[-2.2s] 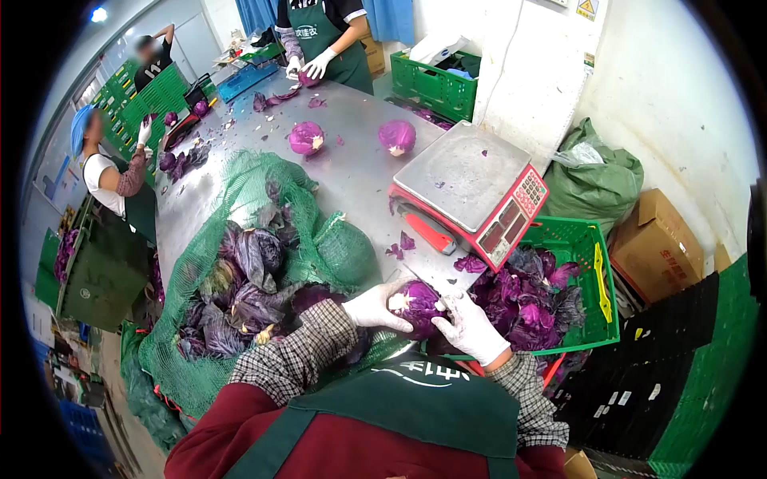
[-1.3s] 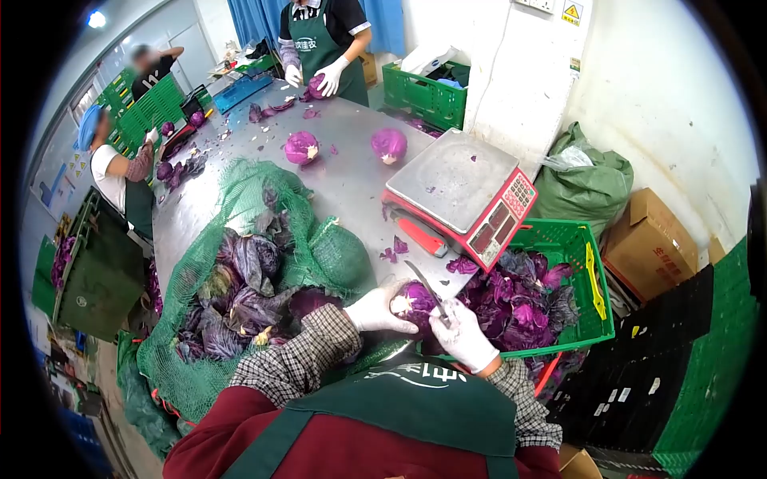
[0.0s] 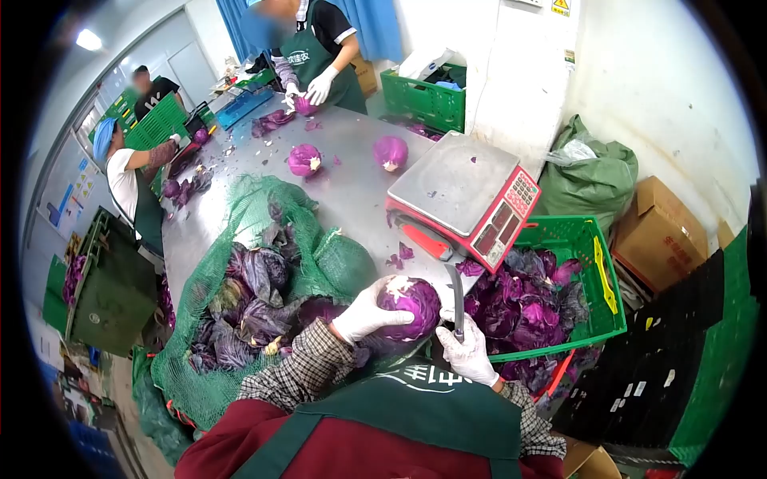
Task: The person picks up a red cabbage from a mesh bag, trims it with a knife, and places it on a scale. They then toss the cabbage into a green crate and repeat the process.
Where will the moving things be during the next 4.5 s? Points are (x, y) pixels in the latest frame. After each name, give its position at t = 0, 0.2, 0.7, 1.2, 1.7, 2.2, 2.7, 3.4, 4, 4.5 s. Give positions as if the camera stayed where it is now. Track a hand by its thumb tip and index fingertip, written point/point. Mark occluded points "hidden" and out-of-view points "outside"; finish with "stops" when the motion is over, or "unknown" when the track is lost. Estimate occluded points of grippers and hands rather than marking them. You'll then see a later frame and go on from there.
red cabbage: (407, 308) (409, 314) (420, 311) (423, 309) (402, 318) (409, 228) (437, 172) (406, 170) (404, 166) (368, 158)
curved knife: (458, 305) (451, 307) (433, 318) (430, 304) (488, 304) (482, 313) (494, 325) (494, 322) (493, 320) (489, 313)
left hand: (412, 317)/(405, 279) (412, 337)/(395, 281) (430, 334)/(403, 293) (435, 330)/(403, 295) (409, 347)/(393, 284) (369, 214)/(415, 210) (444, 178)/(411, 150) (416, 164)/(390, 142) (412, 162)/(377, 131) (335, 155)/(366, 147)
right hand: (438, 333)/(443, 315) (442, 329)/(443, 317) (443, 337)/(445, 318) (445, 323)/(448, 315) (475, 322)/(474, 312) (464, 343)/(464, 330) (477, 345)/(477, 334) (478, 341)/(476, 333) (477, 339)/(476, 332) (473, 335)/(472, 326)

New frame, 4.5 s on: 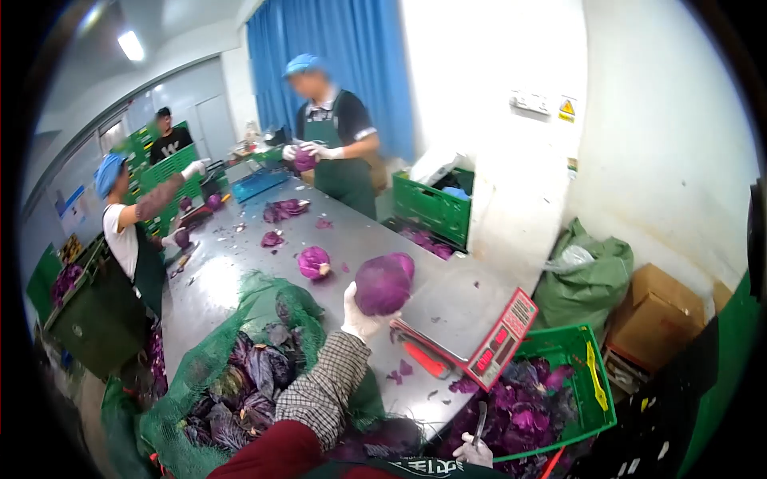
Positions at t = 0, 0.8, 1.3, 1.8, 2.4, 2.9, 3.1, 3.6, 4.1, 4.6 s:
red cabbage: (381, 286) (359, 286) (314, 275) (290, 269) stops
red cabbage: (363, 398) (363, 398) (363, 398) (363, 398) (363, 398) (363, 398) (363, 398) (355, 367) (366, 356) (309, 405)
red cabbage: (314, 262) (314, 262) (314, 262) (279, 262) (241, 261) stops
curved knife: (481, 424) (444, 399) hidden hidden (435, 392) (422, 411) (422, 411) (434, 416) (447, 411) (444, 420)
left hand: (351, 282)/(379, 273) (345, 281)/(359, 269) unknown
right hand: (465, 443)/(464, 434) (435, 422)/(433, 417) unknown

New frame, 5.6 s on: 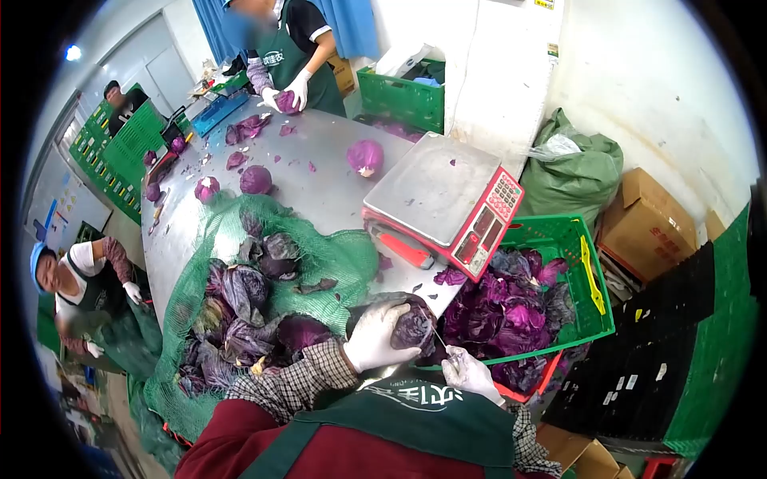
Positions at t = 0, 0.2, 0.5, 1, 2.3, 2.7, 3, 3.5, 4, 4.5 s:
red cabbage: (401, 328) (405, 328) (411, 321) (418, 323) (393, 348) (394, 343) (391, 341) (390, 351) (355, 355) (359, 342)
curved knife: (441, 341) (442, 342) (442, 327) hidden (410, 320) (401, 315) (400, 296) (423, 286) (411, 302) (425, 317)
left hand: (415, 351)/(407, 306) (416, 351)/(409, 306) (420, 342)/(412, 298) (433, 346)/(423, 303) (402, 373)/(384, 322) (406, 359)/(391, 319) (401, 355)/(383, 317) (394, 369)/(383, 338) (364, 378)/(327, 331) (356, 344)/(341, 319)
right hand: (444, 364)/(452, 352) (445, 365)/(452, 358) (452, 348)/(459, 347) (443, 336)/(454, 339) (420, 350)/(417, 332) (413, 342)/(409, 326) (415, 325)/(417, 318) (432, 322)/(434, 308) (426, 337)/(426, 326) (428, 340)/(433, 313)

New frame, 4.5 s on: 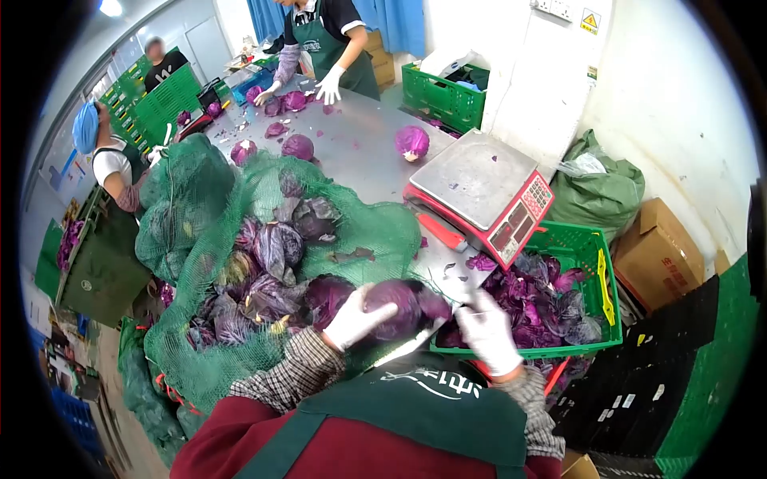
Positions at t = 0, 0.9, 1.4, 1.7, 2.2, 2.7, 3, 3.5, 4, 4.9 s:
red cabbage: (392, 310) (383, 307) (379, 312) (373, 308) (415, 298) (430, 288) (437, 285) (444, 290) (399, 294) (401, 278)
curved knife: (466, 287) (513, 299) (429, 303) (524, 287) (443, 293) (447, 272) (453, 276) (480, 264) (493, 275) (515, 295)
left hand: (392, 308)/(376, 286) (376, 297)/(368, 288) (384, 326)/(359, 284) (367, 292)/(369, 286) (401, 306)/(396, 311) (438, 315)/(422, 258) (445, 309)/(427, 261) (451, 312)/(437, 266) (399, 287)/(388, 271) (393, 247)/(396, 262)
right hand: (466, 309)/(473, 285) (495, 329)/(498, 328) (420, 320)/(426, 301) (511, 314)/(514, 307) (429, 320)/(444, 289) (445, 303)/(452, 279) (451, 299)/(461, 274) (480, 295)/(482, 279) (494, 304)/(493, 299) (497, 317)/(502, 307)

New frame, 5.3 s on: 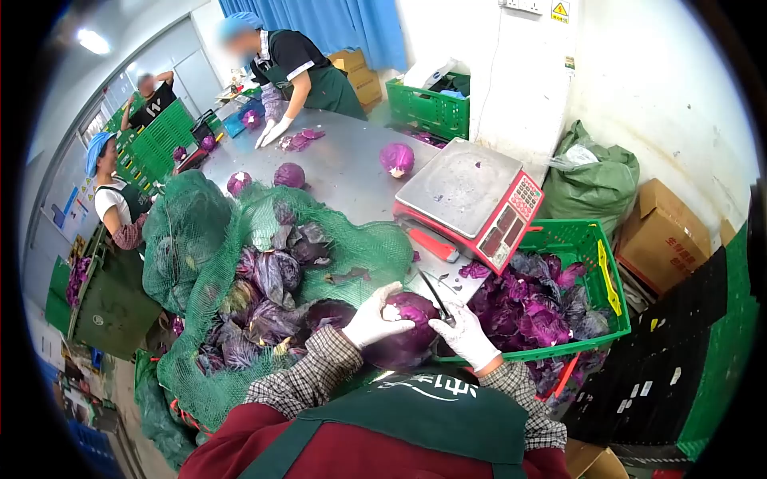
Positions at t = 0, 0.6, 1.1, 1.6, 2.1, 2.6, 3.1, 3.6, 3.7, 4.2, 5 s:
red cabbage: (406, 321) (424, 319) (429, 323) (431, 319) (384, 291) (382, 288) (354, 282) (365, 228) (343, 204) (274, 158) (259, 175)
curved knife: (437, 301) (443, 315) (453, 322) (475, 310) (496, 296) (477, 286) (430, 334) (481, 296) (435, 303) (416, 285) (418, 277)
left hand: (408, 325)/(397, 284) (432, 341)/(412, 290) (436, 346)/(422, 292) (436, 340)/(417, 287) (354, 279)/(388, 266) (334, 271)/(383, 257) (331, 317)/(345, 230) (340, 227)/(348, 208) (307, 198)/(331, 191) (266, 142)/(256, 162) (246, 161)/(249, 165)
right hand: (433, 322)/(437, 304) (448, 330)/(449, 313) (447, 330)/(450, 315) (475, 311)/(478, 311) (479, 315)/(480, 303) (440, 319)/(443, 302) (433, 340)/(433, 334) (462, 327)/(461, 314) (437, 341)/(435, 329) (420, 309)/(423, 301) (417, 302)/(417, 303)

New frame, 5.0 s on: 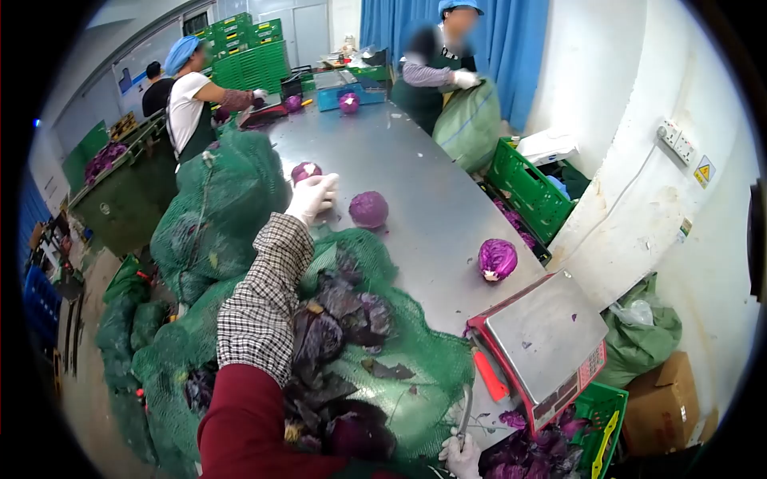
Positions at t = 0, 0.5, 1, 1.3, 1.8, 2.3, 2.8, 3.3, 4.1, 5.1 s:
red cabbage: (316, 335) (315, 336) (318, 334) (316, 337) (317, 337) (473, 454) (480, 451) (484, 457) (439, 457) (441, 473)
curved knife: (465, 414) (464, 413) (465, 411) (464, 413) (467, 418) (505, 467) (486, 468) (485, 460) (483, 444) (510, 456)
left hand: (334, 181)/(334, 185) (335, 351)/(303, 302) (338, 347)/(304, 298) (335, 347)/(293, 305) (328, 338)/(320, 311) outside/(491, 428) (477, 477)/(493, 422) outside/(499, 439) (420, 469)/(441, 424) outside/(455, 455)
right hand: (452, 440)/(451, 438) (451, 438)/(453, 432) (444, 442)/(448, 438) (448, 441)/(449, 437) (453, 441)/(450, 441) outside outside (492, 471)/(496, 469) (464, 470)/(476, 453) (496, 473)/(497, 467)

